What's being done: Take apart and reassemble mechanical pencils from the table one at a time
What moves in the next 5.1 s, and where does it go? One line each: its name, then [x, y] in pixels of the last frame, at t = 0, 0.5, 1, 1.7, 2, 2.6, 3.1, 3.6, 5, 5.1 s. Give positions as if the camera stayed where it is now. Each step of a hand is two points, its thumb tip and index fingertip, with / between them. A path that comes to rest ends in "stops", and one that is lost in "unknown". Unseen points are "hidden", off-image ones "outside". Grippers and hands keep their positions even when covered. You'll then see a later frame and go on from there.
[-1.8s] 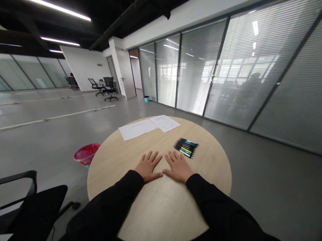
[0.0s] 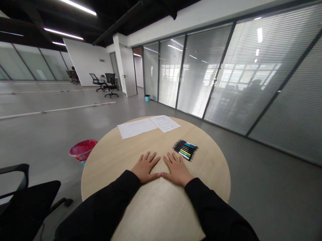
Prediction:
bunch of mechanical pencils: [185, 149] [185, 149] [183, 149] [183, 151] [182, 149] [182, 150] [181, 151] [164, 151] [135, 150] [132, 148]
left hand: [161, 176]/[161, 158] [156, 166]/[157, 165] [155, 168]/[156, 166] [155, 169]/[155, 166] [155, 169]/[155, 166] [155, 169]/[156, 166] [155, 170]/[156, 166] [161, 162]/[160, 151] [137, 153]/[137, 149] [135, 152]/[133, 148]
right hand: [160, 173]/[164, 157] [169, 163]/[170, 152] [182, 155]/[188, 142] [181, 156]/[186, 143] [181, 154]/[185, 147] [183, 156]/[185, 150] [185, 156]/[184, 151] [165, 159]/[164, 150] [169, 155]/[168, 155] [168, 156]/[167, 156]

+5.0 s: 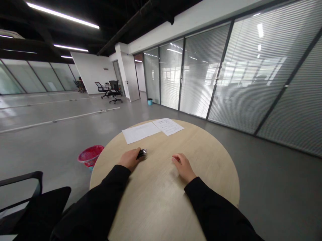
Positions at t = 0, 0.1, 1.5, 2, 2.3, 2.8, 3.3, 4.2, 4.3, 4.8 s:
bunch of mechanical pencils: [139, 154] [136, 152] [134, 154] [132, 154] [133, 154] [135, 154] [135, 154] [135, 154] [138, 155] [132, 158]
left hand: [142, 157]/[141, 154] [139, 156]/[137, 152] [141, 157]/[134, 150] [140, 157]/[132, 148] [140, 157]/[132, 150] [142, 156]/[133, 154] [142, 156]/[133, 154] [142, 155]/[134, 153] [146, 156]/[140, 152] [173, 174]/[170, 158]
right hand: [173, 159]/[172, 158] [173, 159]/[172, 159] [170, 163]/[170, 163] [170, 163]/[170, 163] [170, 164]/[170, 164] [170, 165]/[170, 164] [170, 165]/[170, 164] [170, 165]/[170, 164] [170, 165]/[169, 164] [171, 172]/[174, 154]

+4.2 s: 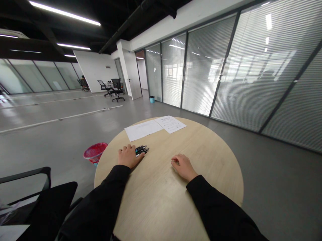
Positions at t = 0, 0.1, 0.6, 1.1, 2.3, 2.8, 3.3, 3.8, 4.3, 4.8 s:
left hand: [145, 152]/[136, 150] [148, 154]/[142, 149] [175, 171]/[172, 155] stops
right hand: [173, 162]/[172, 162] [172, 163]/[172, 162] [173, 169]/[176, 151] [174, 169]/[177, 151] [174, 168]/[176, 153] stops

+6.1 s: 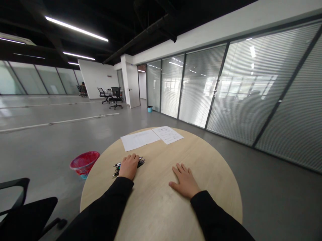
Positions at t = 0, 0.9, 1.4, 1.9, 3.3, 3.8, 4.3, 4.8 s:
green and black mechanical pencil: hidden [158, 162] [168, 165] [171, 165] stops
left hand: [136, 160]/[138, 161] [158, 164]/[159, 164] [162, 163]/[160, 165] [162, 167]/[162, 168] stops
right hand: [170, 184]/[173, 168] [172, 179]/[173, 166] [177, 169]/[173, 165] [180, 165]/[179, 163] [181, 166]/[182, 166] stops

